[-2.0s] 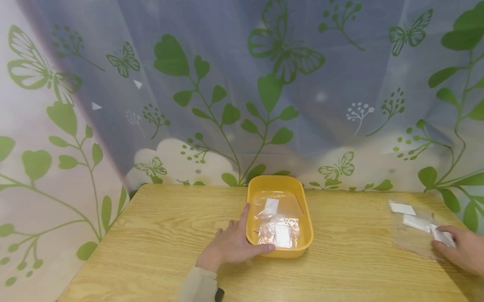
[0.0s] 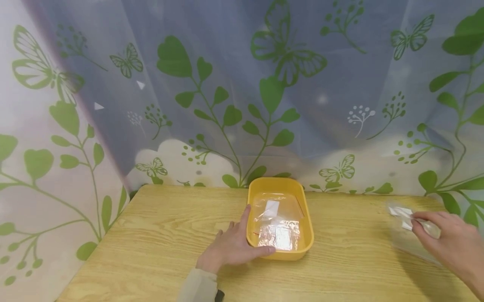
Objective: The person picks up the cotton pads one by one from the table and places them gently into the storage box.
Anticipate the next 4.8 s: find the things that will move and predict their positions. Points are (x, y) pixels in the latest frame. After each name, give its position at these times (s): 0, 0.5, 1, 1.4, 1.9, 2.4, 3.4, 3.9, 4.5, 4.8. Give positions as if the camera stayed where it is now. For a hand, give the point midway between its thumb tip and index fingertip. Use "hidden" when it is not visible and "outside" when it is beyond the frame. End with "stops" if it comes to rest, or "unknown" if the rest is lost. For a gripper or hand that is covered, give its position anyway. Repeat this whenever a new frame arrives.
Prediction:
cotton pad in clear bag: (411, 217) (391, 213) (369, 210) (345, 208) (324, 204) (306, 204) (281, 210) (277, 219) (279, 230) (279, 233)
right hand: (405, 214) (387, 214) (367, 211) (347, 210) (328, 206) (313, 205) (289, 209) (283, 213) (286, 217) (291, 218)

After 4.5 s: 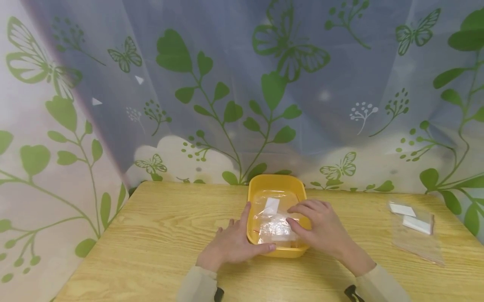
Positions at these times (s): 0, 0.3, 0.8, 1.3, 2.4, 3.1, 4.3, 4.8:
right hand: (286, 215) (291, 216) (307, 213) (321, 214) (360, 214) (380, 208) (387, 206) (389, 208)

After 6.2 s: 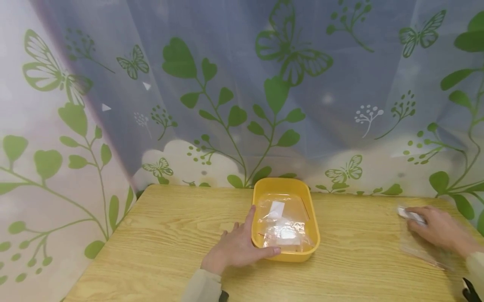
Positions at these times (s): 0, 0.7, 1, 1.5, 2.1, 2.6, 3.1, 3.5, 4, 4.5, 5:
cotton pad in clear bag: (408, 215) (407, 211) (401, 208) (396, 207) (390, 207) (381, 206) (366, 204) (355, 203) (341, 202) (325, 199) (312, 204)
right hand: (397, 211) (400, 211) (397, 210) (394, 211) (389, 211) (380, 211) (367, 209) (357, 206) (344, 205) (328, 202) (317, 205)

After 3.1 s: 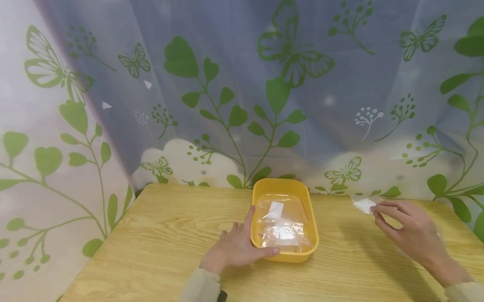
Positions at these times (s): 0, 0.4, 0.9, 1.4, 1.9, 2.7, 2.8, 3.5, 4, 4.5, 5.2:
cotton pad in clear bag: (365, 206) (355, 204) (341, 203) (324, 200) (312, 204) (291, 210) (288, 212) (282, 225) (279, 228) stops
right hand: (366, 210) (356, 207) (344, 206) (328, 203) (316, 206) (295, 211) (293, 212) (288, 217) (300, 212) (321, 212) (339, 219)

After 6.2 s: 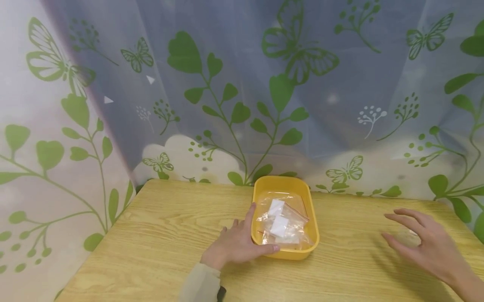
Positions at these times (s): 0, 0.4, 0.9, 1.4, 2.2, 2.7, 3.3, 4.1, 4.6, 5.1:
cotton pad in clear bag: (425, 233) (425, 233) (425, 233) (425, 233) (424, 237) (422, 239) (413, 236) (403, 230) (394, 226) (385, 223)
right hand: (376, 223) (387, 223) (398, 223) (402, 224) (404, 229) (404, 233) (397, 231) (390, 225) (383, 222) (376, 220)

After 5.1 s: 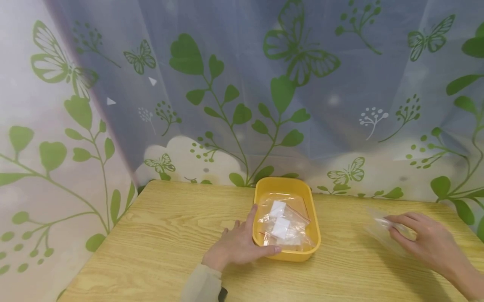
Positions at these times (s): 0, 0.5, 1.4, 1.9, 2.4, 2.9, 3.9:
cotton pad in clear bag: (387, 225) (374, 220) (351, 210) (335, 206) (316, 203) (301, 203) (286, 217)
right hand: (378, 222) (367, 218) (351, 209) (335, 207) (316, 203) (303, 204) (289, 229)

